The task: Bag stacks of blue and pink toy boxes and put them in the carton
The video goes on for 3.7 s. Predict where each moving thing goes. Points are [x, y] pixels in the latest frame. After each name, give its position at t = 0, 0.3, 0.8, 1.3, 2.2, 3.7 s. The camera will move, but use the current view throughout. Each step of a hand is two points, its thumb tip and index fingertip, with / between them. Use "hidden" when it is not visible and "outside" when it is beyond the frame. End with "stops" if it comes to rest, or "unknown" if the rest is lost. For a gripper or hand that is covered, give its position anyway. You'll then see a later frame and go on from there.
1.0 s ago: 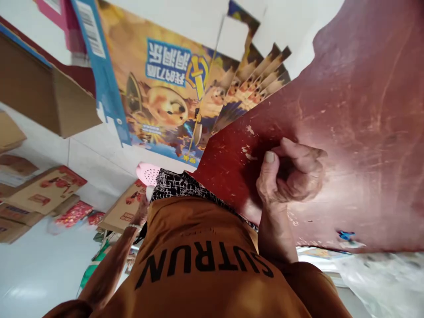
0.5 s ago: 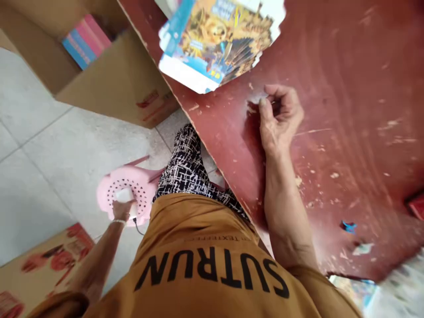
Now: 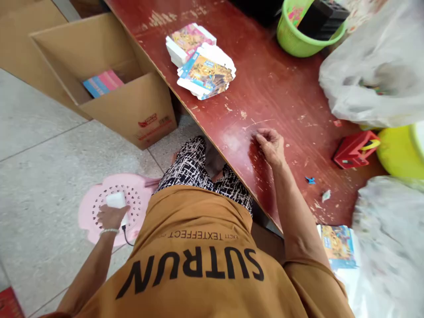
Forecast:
stack of flat blue toy boxes: [207, 72] [207, 72] [207, 72] [209, 72] [205, 74] [225, 110]
open cardboard carton with blue and pink boxes: [109, 84] [109, 84] [109, 84] [109, 84] hidden [117, 76]
white power bank: [117, 208] [119, 204] [121, 199] stops
right hand: [256, 135]/[258, 132] [261, 135]/[262, 133] [254, 127]/[252, 125] [252, 125]/[251, 128] [253, 125]/[251, 127] [232, 84]/[245, 78]

